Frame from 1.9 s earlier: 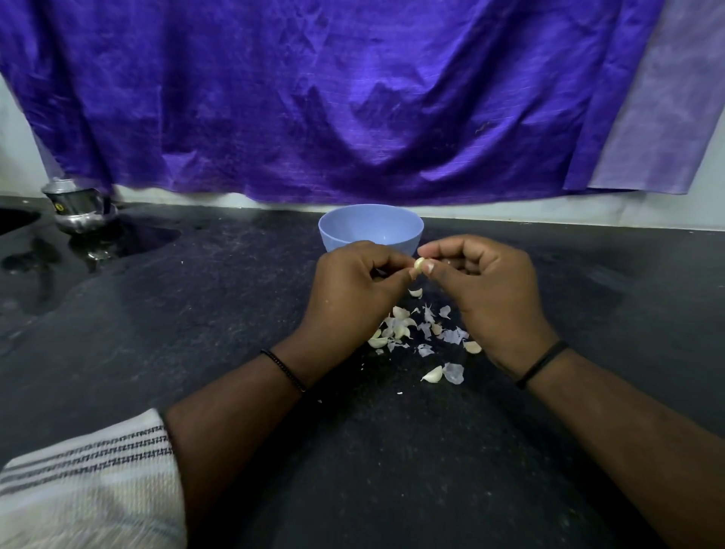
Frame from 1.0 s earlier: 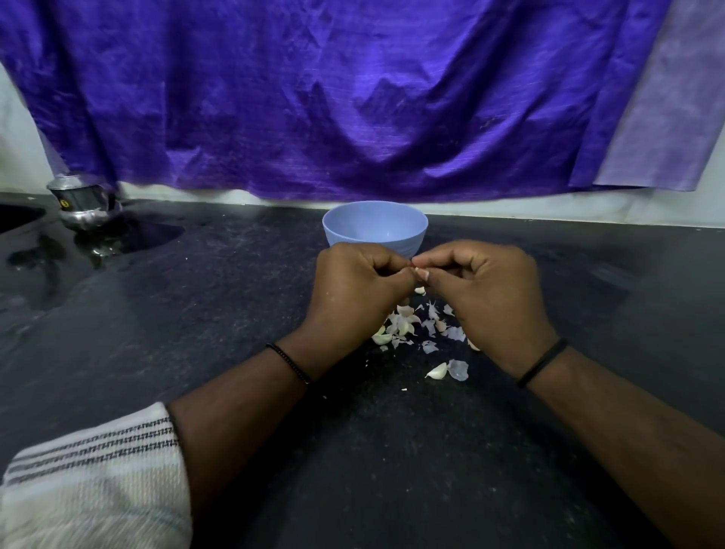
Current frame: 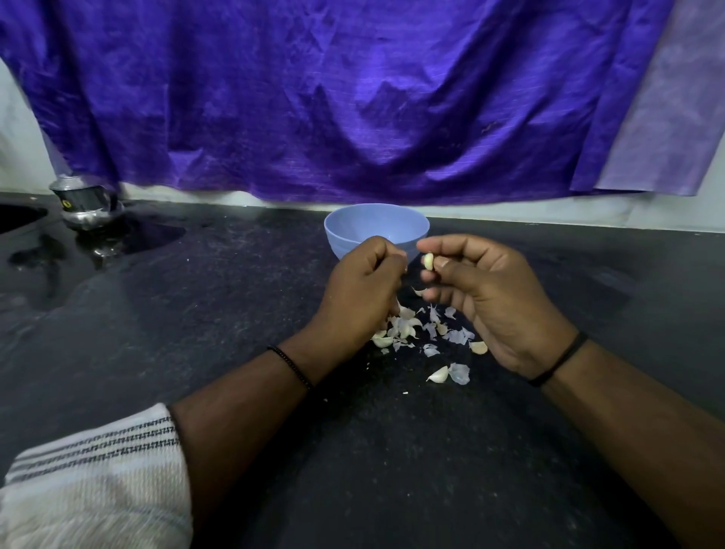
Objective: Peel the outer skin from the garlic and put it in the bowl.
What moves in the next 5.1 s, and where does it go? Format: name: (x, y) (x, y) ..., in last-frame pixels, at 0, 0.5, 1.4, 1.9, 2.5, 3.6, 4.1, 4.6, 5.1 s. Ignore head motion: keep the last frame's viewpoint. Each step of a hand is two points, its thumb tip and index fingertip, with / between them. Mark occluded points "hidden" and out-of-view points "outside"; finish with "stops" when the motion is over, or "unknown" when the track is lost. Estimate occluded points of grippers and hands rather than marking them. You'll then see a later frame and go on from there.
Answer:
small garlic clove: (428, 261) (425, 261) (422, 261) (424, 246) hidden hidden hidden hidden hidden
white garlic clove: (438, 376) (438, 376) (438, 376) (438, 376) (438, 376) (438, 376) (444, 335) (449, 296) (436, 271)
left hand: (397, 254)/(398, 277) (417, 252)/(410, 256) (396, 250)/(396, 270) (392, 274)/(398, 278) (385, 274)/(381, 289) (400, 298)/(395, 307) (414, 276)/(390, 302) (414, 263)/(411, 276) (445, 290)/(430, 287)
right hand: (432, 264)/(420, 249) (422, 270)/(427, 245) (432, 264)/(423, 250) (424, 251)/(424, 244) (408, 187)/(403, 190) (419, 310)/(422, 314) (434, 384)/(429, 370) (445, 286)/(433, 269) (442, 265)/(437, 250)

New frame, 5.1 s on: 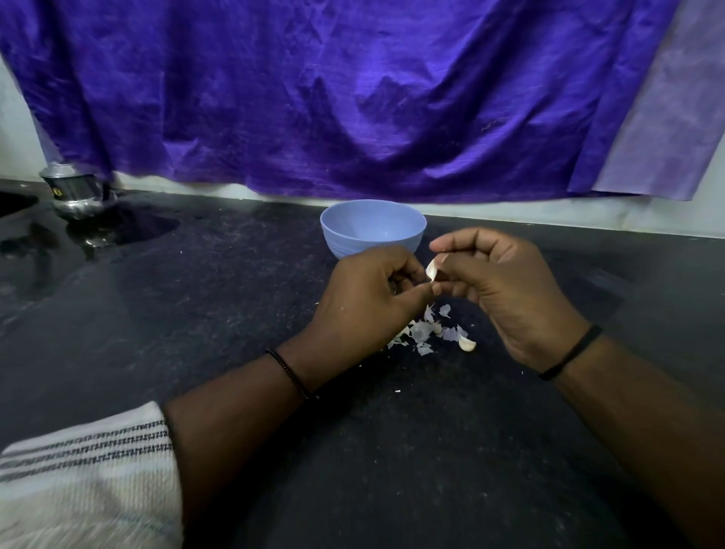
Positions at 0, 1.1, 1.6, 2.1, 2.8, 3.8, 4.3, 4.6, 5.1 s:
white garlic clove: (432, 269) (422, 276) (417, 276) (419, 277) (422, 278) (417, 267) stops
left hand: (440, 288)/(425, 285) (413, 272)/(418, 278) (399, 273)/(411, 280) (397, 259)/(406, 264) (416, 275)/(421, 279) (400, 263)/(407, 268) (406, 264)/(411, 271) (403, 263)/(410, 271) (390, 254)/(398, 261)
right hand: (438, 263)/(434, 248) (429, 274)/(426, 270) (424, 272)/(423, 271) (423, 261)/(416, 269) (425, 269)/(425, 288) (425, 272)/(414, 266) (416, 273)/(415, 262) (418, 277)/(409, 268) (421, 279)/(403, 261)

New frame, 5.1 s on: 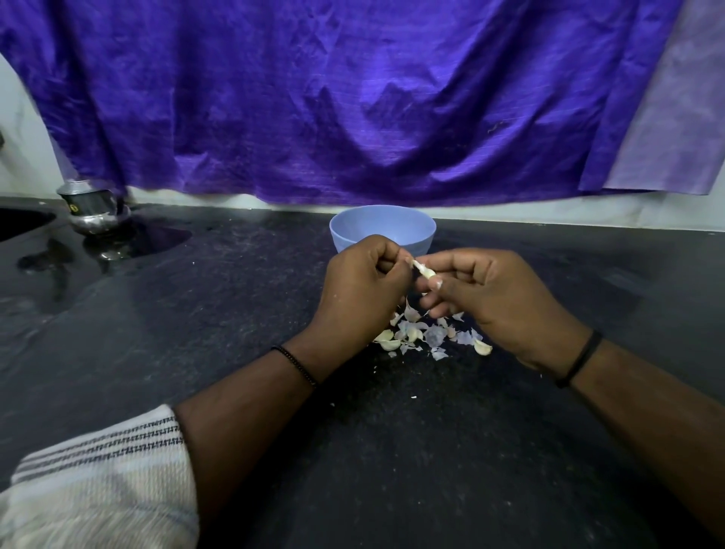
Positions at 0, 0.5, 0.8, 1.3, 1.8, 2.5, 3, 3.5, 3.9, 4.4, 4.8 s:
left hand: (401, 258)/(409, 265) (388, 257)/(396, 265) (403, 266)/(395, 288) (423, 266)/(425, 268) (417, 272)/(426, 278) (412, 275)/(418, 277) stops
right hand: (433, 282)/(414, 265) (438, 269)/(430, 246) (439, 269)/(431, 254) (435, 271)/(435, 257) (432, 276)/(430, 269) (434, 277)/(427, 269) (428, 283)/(426, 271) (434, 277)/(422, 270) (437, 273)/(429, 259) (432, 275)/(429, 270) (433, 274)/(430, 267)

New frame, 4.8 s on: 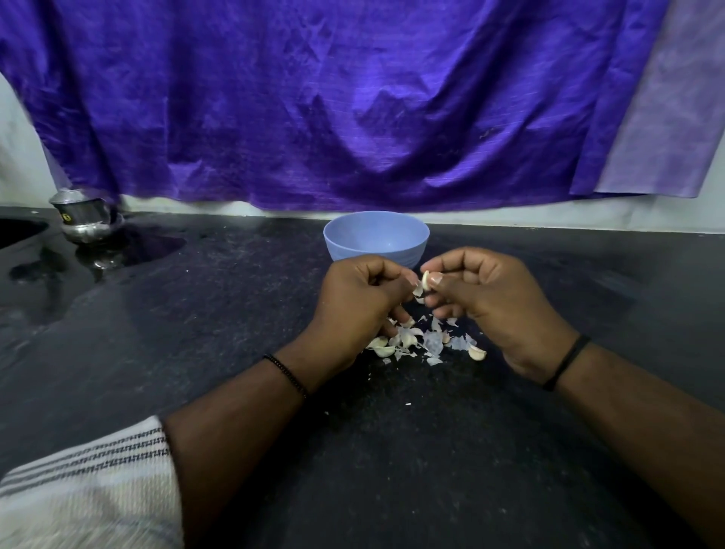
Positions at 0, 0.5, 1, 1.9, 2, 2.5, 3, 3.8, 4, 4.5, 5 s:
white garlic clove: (426, 280) (423, 278) (418, 286) (424, 284) (424, 284) (421, 288) (419, 293) (430, 264) (410, 230) hidden hidden
left hand: (410, 282)/(414, 283) (416, 282)/(418, 281) (411, 285)/(417, 291) (419, 289)/(419, 291) (420, 288)/(419, 294) (411, 290)/(410, 300) (410, 298)/(408, 302) (406, 312)/(405, 319) (415, 311)/(414, 318) (405, 309)/(400, 311) (415, 312)/(424, 314)
right hand: (427, 280)/(423, 273) (428, 284)/(426, 275) (422, 288)/(421, 281) (429, 286)/(430, 277) (429, 287)/(430, 278) (422, 296)/(420, 281) (419, 296)/(414, 285) (432, 264)/(436, 260) (410, 224)/(420, 231) (410, 232)/(415, 232) (460, 350)/(467, 338)

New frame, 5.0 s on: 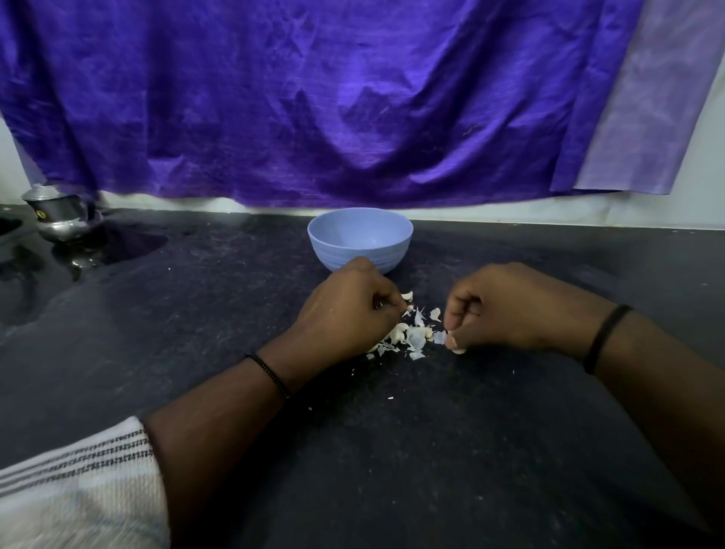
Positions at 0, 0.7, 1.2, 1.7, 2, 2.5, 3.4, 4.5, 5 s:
cream garlic clove: (458, 348) (426, 308) (424, 297) (419, 289) (409, 280) (412, 281) (415, 288) stops
left hand: (398, 307)/(407, 310) (423, 302)/(421, 299) (421, 294)/(420, 298) (409, 286)/(413, 294) (401, 271)/(406, 281) (402, 273)/(409, 274) (402, 286)/(408, 292) (410, 290)/(410, 292) (407, 300)/(398, 307)
right hand: (442, 345)/(448, 333) (426, 319)/(425, 308) (423, 310)/(427, 295) (424, 298)/(421, 287) (428, 309)/(422, 305) (415, 285)/(413, 296) (423, 297)/(418, 293) (421, 287)/(420, 300) (414, 293)/(412, 300)

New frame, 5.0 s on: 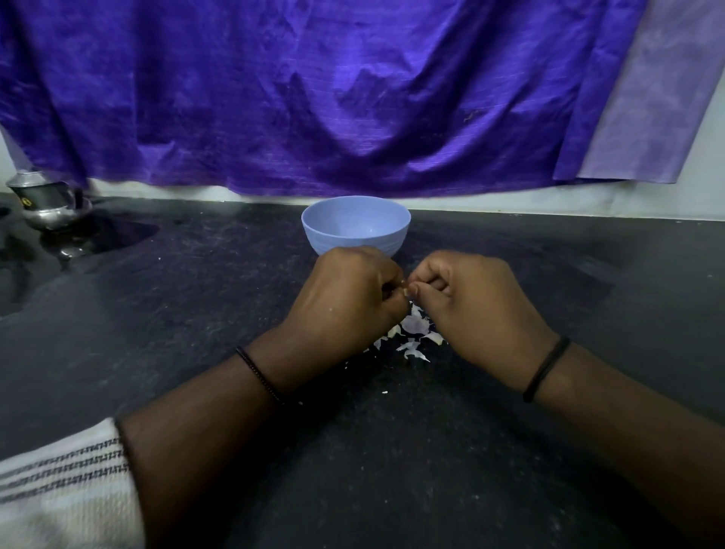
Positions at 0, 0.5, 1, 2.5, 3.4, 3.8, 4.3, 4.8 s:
cream garlic clove: (409, 282) (407, 283) (406, 267) (416, 267) (411, 265) (406, 275) (404, 276) (409, 285)
left hand: (403, 290)/(394, 298) (394, 281)/(397, 288) (391, 272)/(398, 276) (380, 281)/(392, 265) (404, 274)/(405, 280) (402, 285)/(402, 285) (401, 280)/(398, 285) (396, 287)/(400, 291)
right hand: (411, 283)/(408, 291) (414, 275)/(405, 278) (415, 267)/(405, 263) (423, 271)/(420, 255) (416, 270)/(417, 256) (411, 275)/(411, 268) (408, 275)/(406, 272) (413, 274)/(411, 279)

